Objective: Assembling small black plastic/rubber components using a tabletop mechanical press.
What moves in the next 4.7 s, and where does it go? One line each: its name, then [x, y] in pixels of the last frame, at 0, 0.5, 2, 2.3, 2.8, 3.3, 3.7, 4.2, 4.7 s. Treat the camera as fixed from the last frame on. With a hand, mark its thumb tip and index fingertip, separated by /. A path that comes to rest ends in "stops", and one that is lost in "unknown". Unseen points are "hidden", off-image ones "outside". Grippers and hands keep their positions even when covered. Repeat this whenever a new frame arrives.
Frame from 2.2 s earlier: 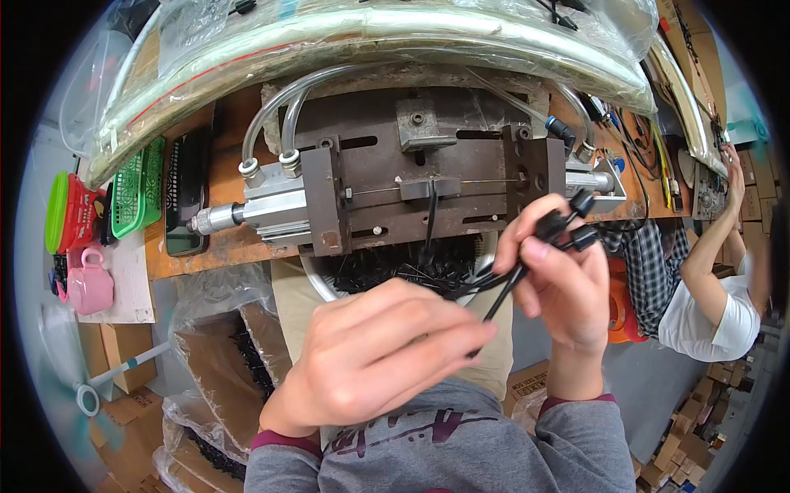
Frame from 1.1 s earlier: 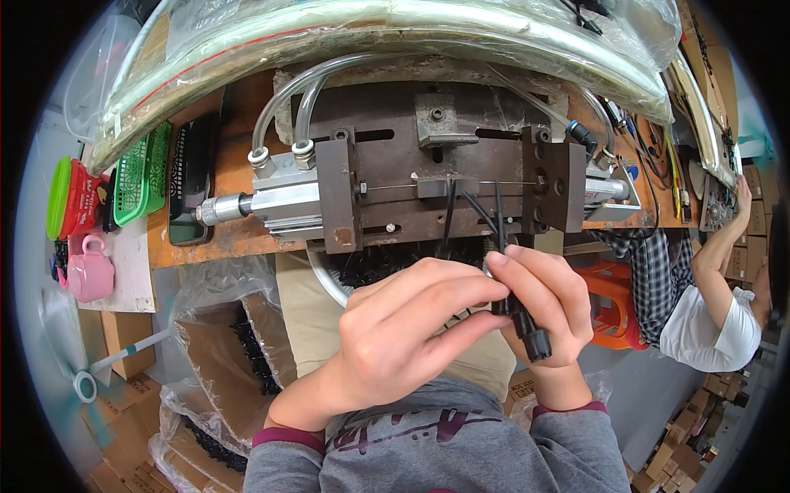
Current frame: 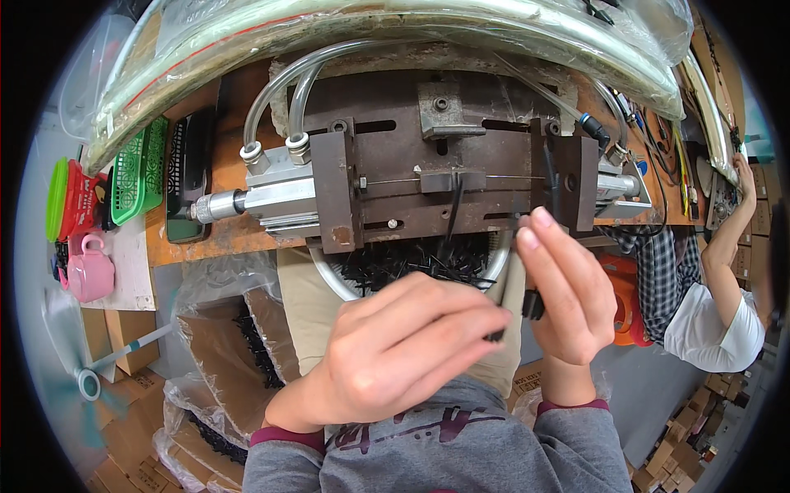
bunch of black cable ties: [542, 240] [566, 245] [450, 213] [447, 186] [447, 179] hidden hidden hidden hidden
black cable tie with knob head: [507, 274] [456, 182] hidden hidden hidden hidden hidden hidden hidden
black cable tie with knob head: hidden hidden outside outside outside [506, 54] [497, 265] [453, 182] [450, 198]
black cable tie with knob head: hidden hidden outside outside outside [438, 49] [495, 241] [337, 174] [388, 204]
left hand: [485, 346]/[498, 315] [450, 264]/[457, 234] outside outside outside [438, 53]/[453, 32] [421, 228]/[444, 209] [360, 262]/[344, 127] [406, 297]/[397, 252]
right hand: [523, 261]/[528, 227] [535, 249]/[561, 242] [472, 267]/[473, 244] [458, 257]/[454, 238] [454, 259]/[455, 241] [492, 265]/[521, 170] [499, 310]/[503, 257] [463, 255]/[461, 238] [539, 74]/[568, 33]

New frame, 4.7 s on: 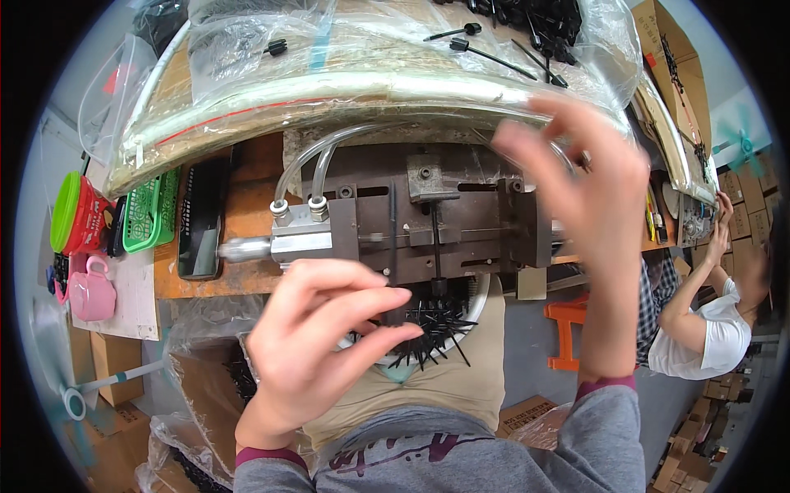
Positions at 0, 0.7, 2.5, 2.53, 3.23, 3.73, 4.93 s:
black cable tie with knob head: [393, 253] [440, 235] hidden hidden hidden hidden hidden
small bunch of black cable ties: hidden [488, 53] [537, 283] [537, 284] [515, 276] [548, 281] [446, 216]
black cable tie with knob head: hidden hidden hidden hidden [461, 270] [440, 237] hidden
left hand: [403, 327]/[398, 289] [440, 299]/[441, 279] [436, 301]/[441, 277] [437, 302]/[442, 277] [451, 331]/[464, 301] [434, 302]/[440, 278] [435, 300]/[459, 263]
right hand: [504, 148]/[529, 110] [494, 57]/[490, 35] [512, 270]/[519, 242] [512, 276]/[517, 242] [490, 279]/[496, 250] [486, 325]/[525, 286] [466, 307]/[477, 278]

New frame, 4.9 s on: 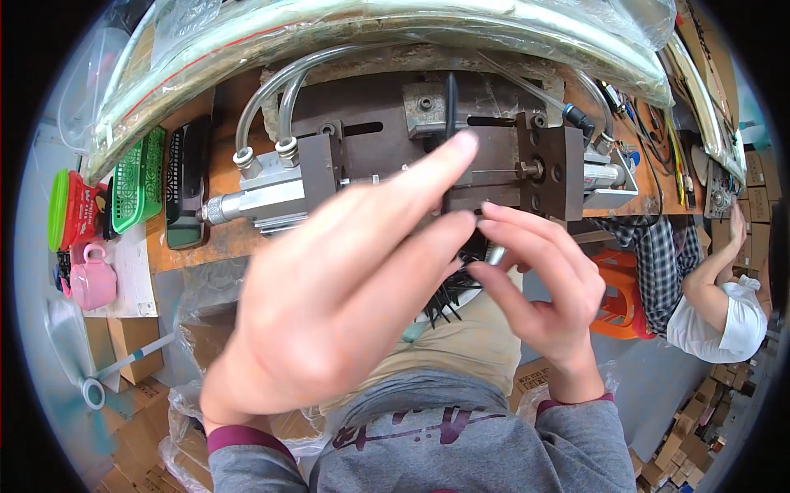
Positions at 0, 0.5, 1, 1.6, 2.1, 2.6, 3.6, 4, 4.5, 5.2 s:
small bunch of black cable ties: [449, 154] [443, 174] [444, 199] hidden hidden hidden hidden hidden hidden hidden
left hand: [432, 261]/[460, 213] [438, 254]/[442, 228] [359, 280]/[344, 287] [317, 260]/[302, 233] [339, 296]/[331, 272] unknown
right hand: [476, 265]/[488, 230] [492, 289]/[499, 274] [441, 317]/[471, 250] [401, 250]/[416, 198] [447, 316]/[445, 266] [426, 358]/[419, 342] [473, 314]/[477, 295] [475, 315]/[480, 296] [484, 358]/[489, 347] [413, 321]/[413, 317]

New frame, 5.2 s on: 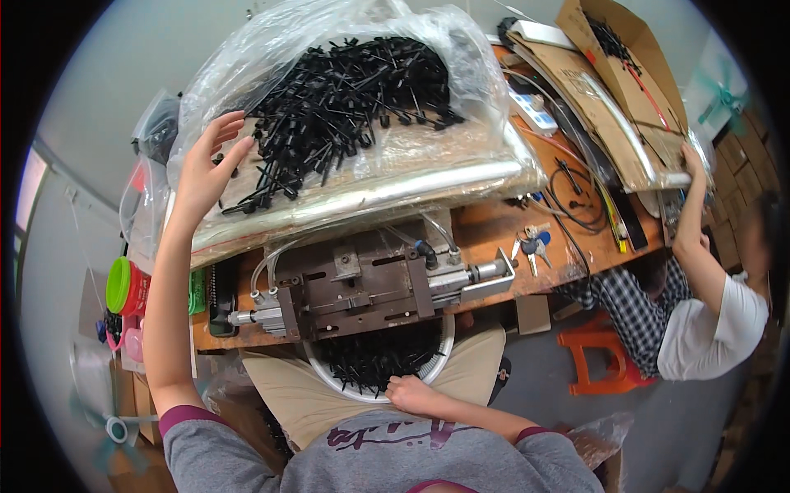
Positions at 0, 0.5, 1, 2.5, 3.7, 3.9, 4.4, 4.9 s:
right hand: [394, 401]/[394, 397] [389, 404]/[389, 397] [395, 403]/[396, 393] [399, 408]/[394, 397] [363, 176]/[370, 159] [364, 176]/[366, 157] [378, 165]/[372, 147] [383, 199]/[377, 174]

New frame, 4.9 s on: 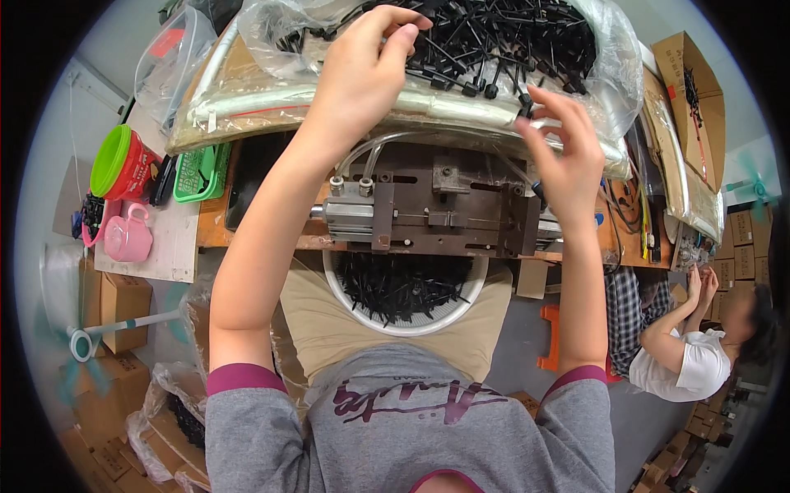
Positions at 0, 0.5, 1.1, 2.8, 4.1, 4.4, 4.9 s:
black cable tie with knob head: [525, 96] [447, 217] hidden hidden hidden hidden hidden
black cable tie with knob head: [426, 18] [446, 148] [440, 225] hidden hidden hidden hidden
black cable tie with knob head: hidden [510, 86] [510, 86] [535, 89] [450, 220] [443, 233] hidden
black cable tie with knob head: hidden hidden hidden hidden hidden [432, 63] [442, 215]
left hand: [414, 39]/[420, 28] [426, 206]/[435, 160] [434, 282]/[438, 261] [441, 275]/[447, 256] [464, 84]/[443, 71] [422, 63]/[428, 48] [432, 278]/[448, 247]
right hand: [519, 128]/[524, 102] [452, 275]/[448, 256] [496, 149]/[504, 128] [546, 102]/[550, 85] [447, 268]/[452, 261] [483, 187]/[496, 169] [492, 73]/[472, 60]

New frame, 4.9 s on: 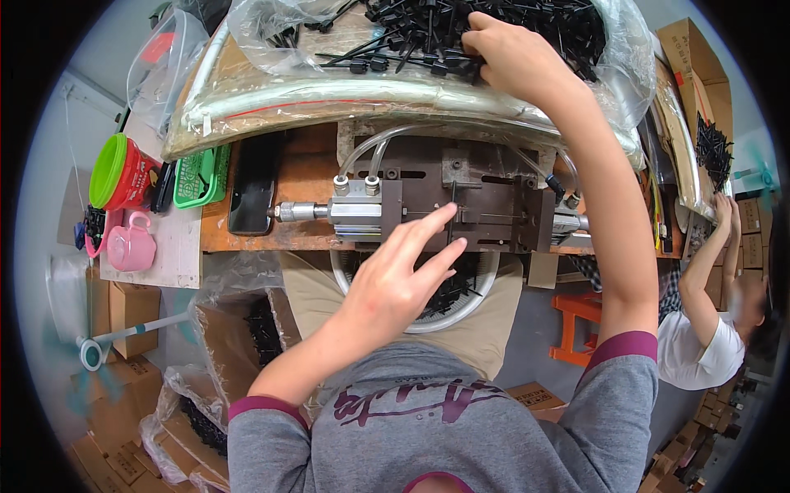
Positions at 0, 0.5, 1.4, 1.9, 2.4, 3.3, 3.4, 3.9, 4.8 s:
handful of black cable ties: [469, 62] [566, 66] [536, 215] [529, 252] [524, 253] [531, 243] [533, 244] [461, 219] hidden
black cable tie with knob head: hidden hidden [486, 261] [461, 216] hidden hidden hidden hidden hidden
left hand: [444, 277]/[460, 245] [452, 272]/[456, 258] [462, 295]/[476, 269] [454, 271]/[459, 250] [455, 277]/[460, 256] [451, 269]/[457, 252] [452, 268]/[458, 250] [380, 86]/[367, 66] [440, 273]/[441, 256]
right hand: [499, 62]/[477, 49] [556, 50]/[546, 49] [512, 215]/[503, 209] [516, 243]/[522, 222] [516, 244]/[518, 212] [493, 258]/[534, 216] [496, 256]/[534, 218] [466, 268]/[469, 257] [385, 52]/[373, 36]

